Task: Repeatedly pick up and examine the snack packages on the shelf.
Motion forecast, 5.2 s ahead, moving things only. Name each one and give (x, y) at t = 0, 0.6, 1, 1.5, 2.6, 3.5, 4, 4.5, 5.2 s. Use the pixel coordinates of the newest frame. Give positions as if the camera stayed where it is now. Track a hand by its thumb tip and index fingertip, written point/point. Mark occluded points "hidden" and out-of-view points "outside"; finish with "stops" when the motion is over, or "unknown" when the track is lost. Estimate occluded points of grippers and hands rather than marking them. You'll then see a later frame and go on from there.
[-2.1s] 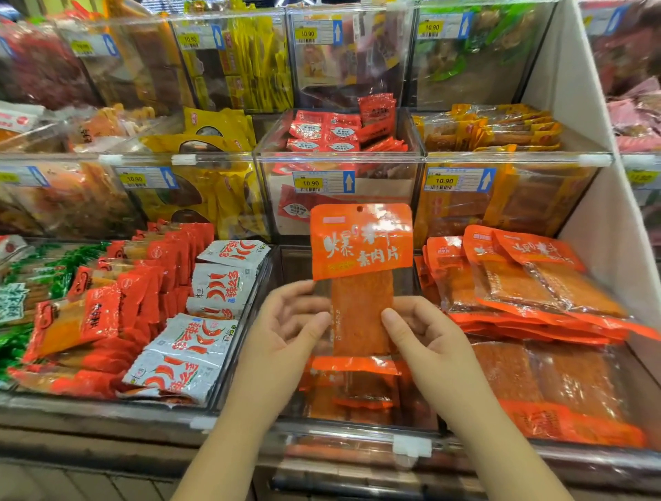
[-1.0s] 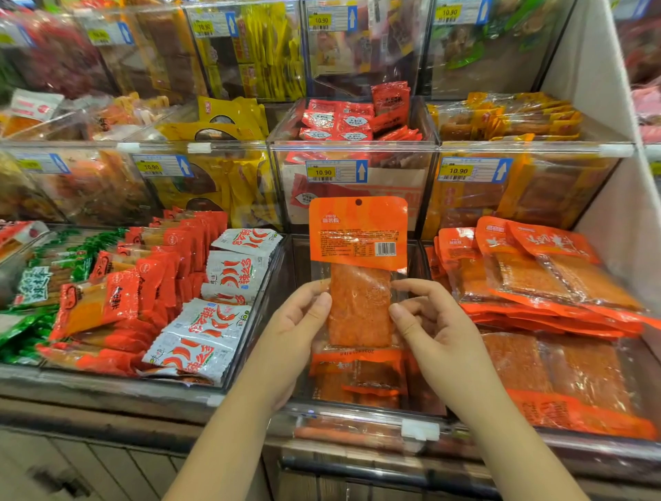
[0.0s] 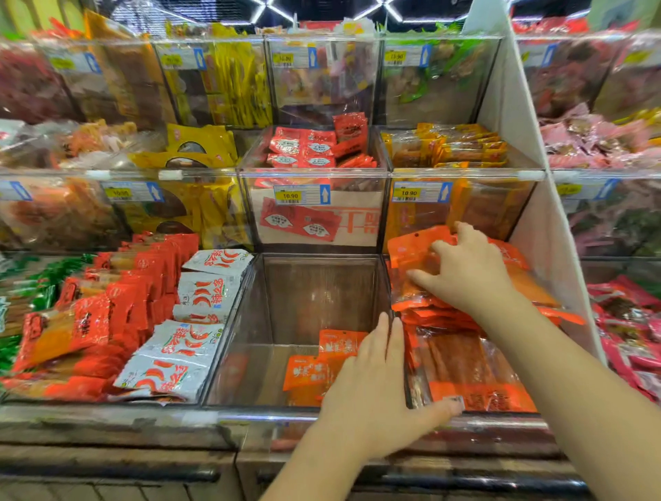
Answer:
orange snack packet: (308, 382) (308, 382) (308, 382) (312, 387) (320, 303) (338, 301) (318, 298) (323, 303) (475, 244)
left hand: (462, 404)/(400, 311) (450, 405)/(406, 324) (311, 381)/(286, 384) (312, 412)/(288, 401) (304, 321)/(303, 311) (336, 339)/(332, 308) (302, 318)/(313, 302) (293, 313)/(306, 307) (424, 373)/(389, 317)
right hand: (410, 270)/(434, 257) (402, 273)/(410, 273) (363, 381)/(363, 341) (365, 370)/(363, 332) (343, 319)/(343, 312) (356, 313)/(337, 309) (353, 322)/(353, 300) (360, 319)/(357, 299) (482, 246)/(481, 217)

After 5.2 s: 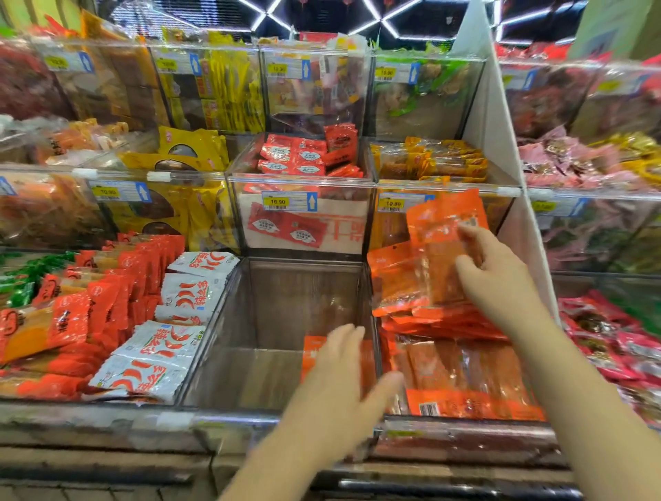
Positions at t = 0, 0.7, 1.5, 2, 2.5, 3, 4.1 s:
orange snack packet: (452, 254) (449, 274) (461, 276) stops
orange snack packet: (320, 361) (320, 361) (323, 367) (302, 332) (297, 306) (298, 307) (282, 306)
left hand: (399, 378)/(368, 323) (411, 415)/(380, 335) (326, 388)/(315, 385) (301, 341)/(295, 342) (279, 330)/(286, 323) (274, 328)/(284, 325) (280, 333)/(290, 311)
right hand: (459, 256)/(459, 228) (441, 268)/(447, 263) (349, 344)/(352, 302) (348, 343)/(347, 311) (326, 320)/(320, 319) (346, 310)/(322, 317) (321, 333)/(324, 307)

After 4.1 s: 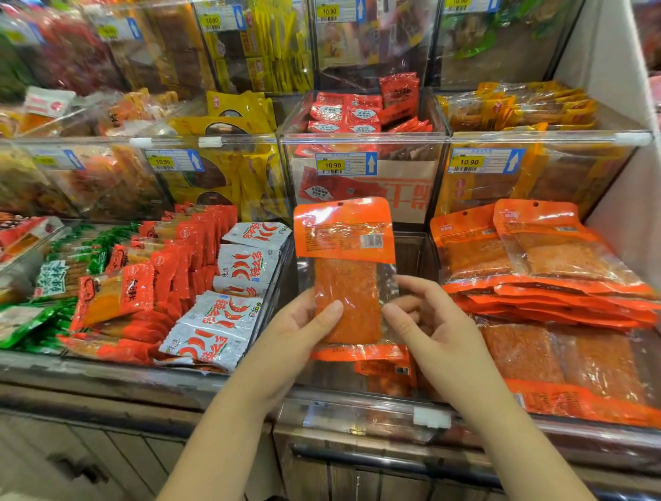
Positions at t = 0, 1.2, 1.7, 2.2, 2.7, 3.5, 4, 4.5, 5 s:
orange snack packet: (349, 280) (344, 334) (331, 354) (328, 363) stops
orange snack packet: (385, 375) (385, 375) (385, 375) (385, 375) (403, 365) (368, 281) (389, 279) (361, 276) (367, 282)
left hand: (343, 309)/(353, 285) (331, 337)/(324, 319) (331, 373)/(318, 347) unknown
right hand: (390, 311)/(391, 282) (409, 323)/(414, 279) (409, 313)/(415, 273) unknown

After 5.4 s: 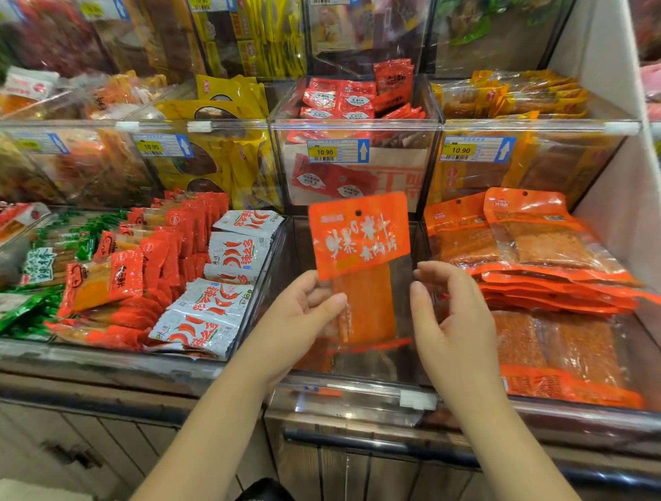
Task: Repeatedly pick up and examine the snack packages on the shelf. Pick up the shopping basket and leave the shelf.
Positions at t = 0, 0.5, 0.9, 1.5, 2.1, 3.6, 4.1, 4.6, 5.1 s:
orange snack packet: (362, 273) (375, 342) (376, 352) (381, 353) (381, 353) (381, 353) hidden hidden hidden
left hand: (345, 300)/(349, 282) (360, 364)/(355, 348) (359, 374)/(343, 365) (428, 287)/(386, 182) (468, 234)/(423, 195) unknown
right hand: (418, 289)/(414, 271) (409, 315)/(413, 273) (413, 310)/(417, 275) (504, 275)/(511, 209) (527, 234)/(537, 197) unknown

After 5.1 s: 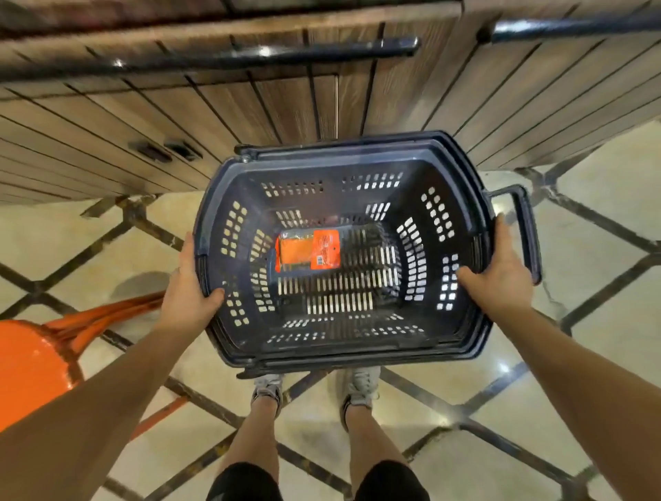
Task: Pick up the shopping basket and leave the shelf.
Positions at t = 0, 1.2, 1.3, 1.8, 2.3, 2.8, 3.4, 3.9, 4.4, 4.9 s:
black plastic shopping basket: (341, 256) hidden hidden hidden hidden hidden hidden outside outside outside

